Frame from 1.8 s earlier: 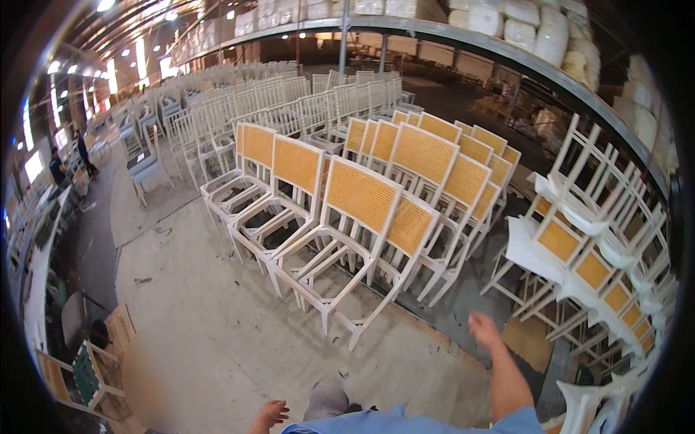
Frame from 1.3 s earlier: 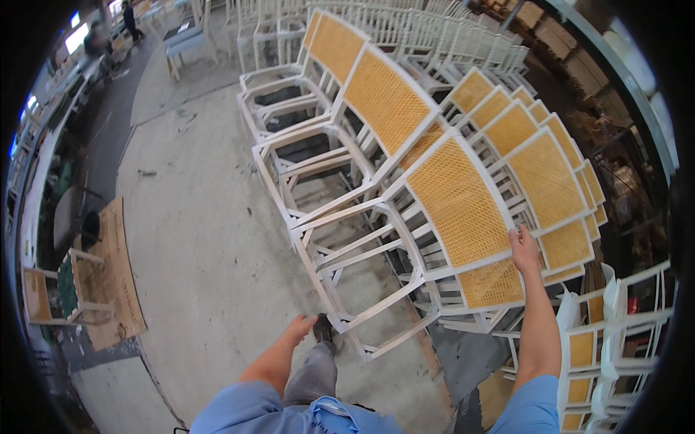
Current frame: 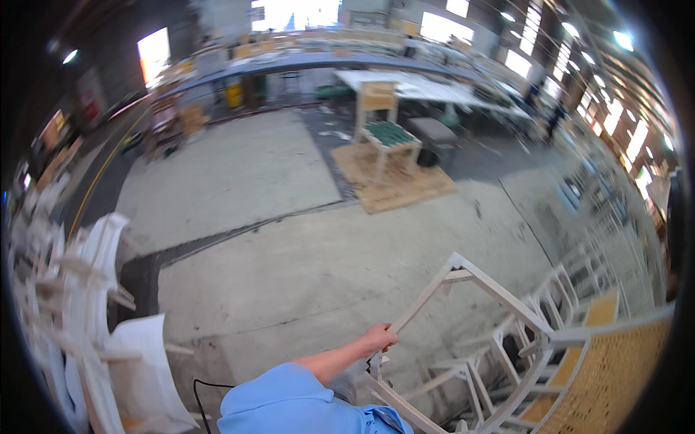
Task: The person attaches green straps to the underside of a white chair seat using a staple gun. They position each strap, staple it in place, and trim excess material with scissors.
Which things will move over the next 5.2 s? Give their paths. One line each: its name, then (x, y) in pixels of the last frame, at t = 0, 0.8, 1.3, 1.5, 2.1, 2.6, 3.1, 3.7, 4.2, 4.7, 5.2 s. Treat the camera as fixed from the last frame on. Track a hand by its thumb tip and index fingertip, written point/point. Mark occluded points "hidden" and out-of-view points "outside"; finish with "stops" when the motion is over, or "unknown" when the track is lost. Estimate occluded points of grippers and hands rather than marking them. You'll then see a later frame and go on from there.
white chair frame with cane backrest: (527, 353) (387, 210) (302, 203) (284, 180) (244, 140) (185, 141) (155, 146) (147, 160) (145, 158) (141, 158) (139, 156)
left hand: (395, 340)/(396, 337) (233, 209)/(234, 203) (176, 296)/(176, 298) (165, 274)/(168, 277) (130, 211)/(130, 214) (130, 204)/(132, 207) (122, 160)/(125, 162) (137, 145)/(140, 150) (135, 141)/(133, 149) (133, 142)/(128, 143) (166, 127)/(165, 132)
right hand: (587, 426)/(586, 425) (398, 124)/(403, 135) (318, 128)/(328, 133) (296, 110)/(305, 116) (230, 89)/(236, 93) (178, 97)/(183, 100) (151, 127)/(152, 130) (163, 123)/(164, 126) (198, 107)/(200, 109) (207, 116)/(209, 117) (183, 108)/(184, 109)

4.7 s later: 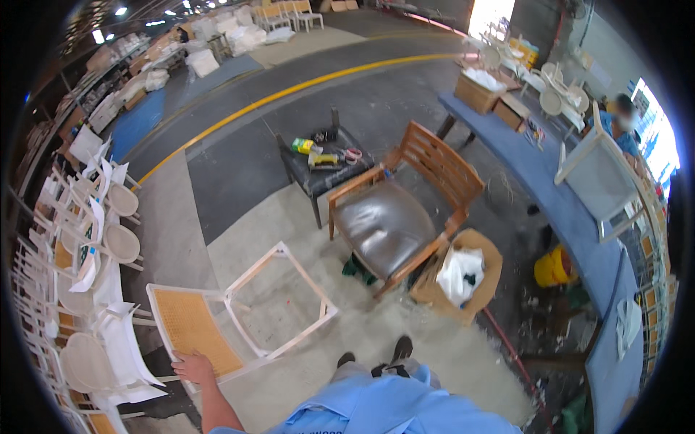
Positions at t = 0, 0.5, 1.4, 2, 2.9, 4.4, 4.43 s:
white chair frame with cane backrest: (239, 321) (233, 322) (233, 322) (243, 325) (248, 325) (275, 313) (275, 314)
left hand: (193, 349)/(176, 351) (334, 345)/(327, 338) (342, 311)/(347, 324) (333, 283)/(324, 289) (316, 284)/(305, 296) (325, 290)/(329, 293) (326, 290)/(329, 293)
right hand: (438, 393)/(437, 395) (459, 261)/(458, 263) (328, 220)/(336, 219) (342, 200)/(347, 197) (325, 199)/(323, 198) (360, 269)/(359, 273) (362, 269)/(362, 273)

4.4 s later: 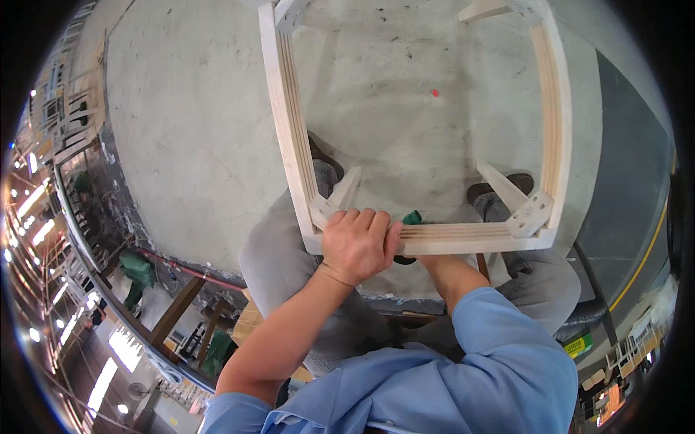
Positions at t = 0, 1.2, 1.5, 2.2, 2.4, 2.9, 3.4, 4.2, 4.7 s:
white chair frame with cane backrest: (413, 76) outside outside outside stops
green webbing strap: (412, 219) (387, 306) outside outside outside (383, 336) (372, 371) (327, 357) (407, 405)
left hand: (393, 225)/(381, 226) (419, 201)/(399, 196) (456, 247)/(450, 225) (453, 298)/(456, 276) (450, 306)/(453, 286) (430, 305)/(412, 275) (431, 318)/(421, 283) (275, 333)/(316, 292) (433, 337)/(441, 316)
right hand: (405, 232)/(402, 223) (412, 291)/(400, 281) (513, 385)/(519, 386) unknown

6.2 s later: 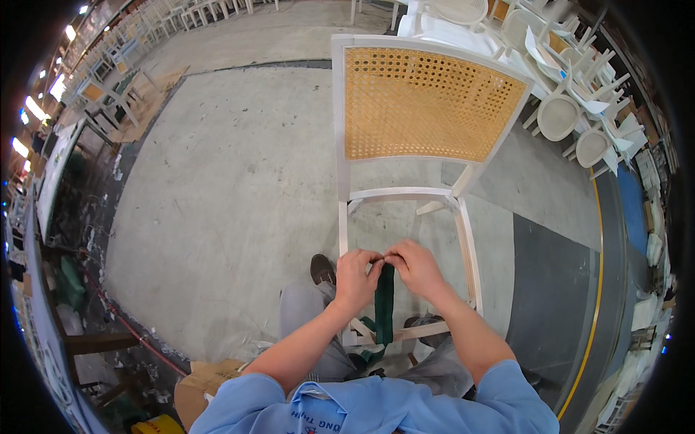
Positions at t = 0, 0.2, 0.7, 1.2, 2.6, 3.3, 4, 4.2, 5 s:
green webbing strap: (384, 302) (382, 277) (375, 268) stops
yellow pneumatic staple gun: hidden hidden hidden hidden (487, 277) (388, 202) (384, 204) (380, 204) (387, 206)
left hand: (380, 264)/(378, 257) (364, 226)/(356, 211) (370, 218)/(362, 200) (368, 211)/(365, 194) (371, 211)/(367, 196) (371, 215)/(367, 197) stops
right hand: (391, 259)/(390, 255) (379, 210)/(380, 210) (368, 195)/(370, 195) (406, 199)/(409, 194) (486, 269)/(488, 266) (378, 190)/(383, 196) (375, 191)/(380, 199) (370, 193)/(376, 200) (377, 196)/(382, 203)

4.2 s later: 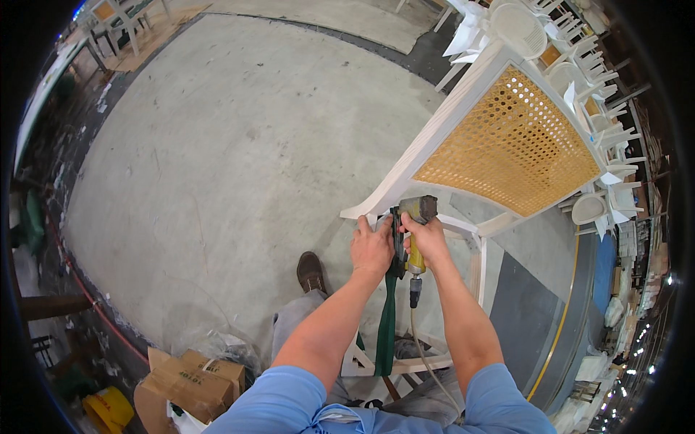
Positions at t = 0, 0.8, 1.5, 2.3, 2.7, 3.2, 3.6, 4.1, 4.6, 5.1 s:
white chair frame with cane backrest: (447, 217) (448, 218) (466, 226) stops
green webbing strap: (389, 298) (389, 297) (379, 290) (382, 308) (382, 297) (384, 295) (369, 277) (380, 270) stops
yellow pneumatic staple gun: (414, 232) (420, 235) outside outside stops
left hand: (389, 233)/(390, 217) (385, 235)/(388, 218) (382, 221)/(386, 204) (374, 357)/(377, 361) (375, 341)/(379, 345) (374, 345)/(378, 350) (358, 353)/(353, 351) (380, 347)/(397, 312) (375, 342)/(391, 307) (374, 347)/(389, 308)
right hand: (403, 214)/(404, 221) (408, 218)/(410, 227) (527, 430)/(523, 429) (484, 432)/(486, 433) (502, 415)/(510, 410) (380, 347)/(377, 349) (351, 337)/(355, 335) (357, 331)/(360, 319) (373, 328)/(359, 336) (380, 300)/(373, 303)

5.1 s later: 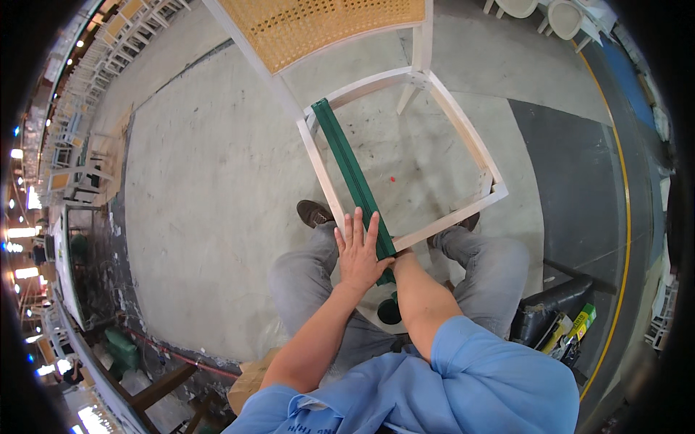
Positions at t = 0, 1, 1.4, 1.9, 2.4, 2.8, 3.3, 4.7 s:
green webbing strap: (357, 187) (356, 176) (358, 177) (371, 200) (375, 190) (372, 184) (358, 181) (368, 187)
yellow pneumatic staple gun: (555, 334) (555, 334) (555, 334) (555, 334) (561, 339) (550, 291) (435, 256) (498, 280)
left hand: (391, 260)/(373, 213) (381, 229)/(380, 235) (374, 232)/(373, 236) (376, 222)/(371, 223) (389, 232)/(388, 234) (395, 234)/(395, 233) (403, 216)/(397, 221) (375, 256)/(371, 251)
right hand: (380, 212)/(372, 218) (371, 221)/(369, 229) (369, 204)/(360, 211) (498, 279)/(498, 271) (555, 344)/(562, 336) (547, 284)/(551, 278) (421, 259)/(431, 249) (487, 270)/(488, 268)

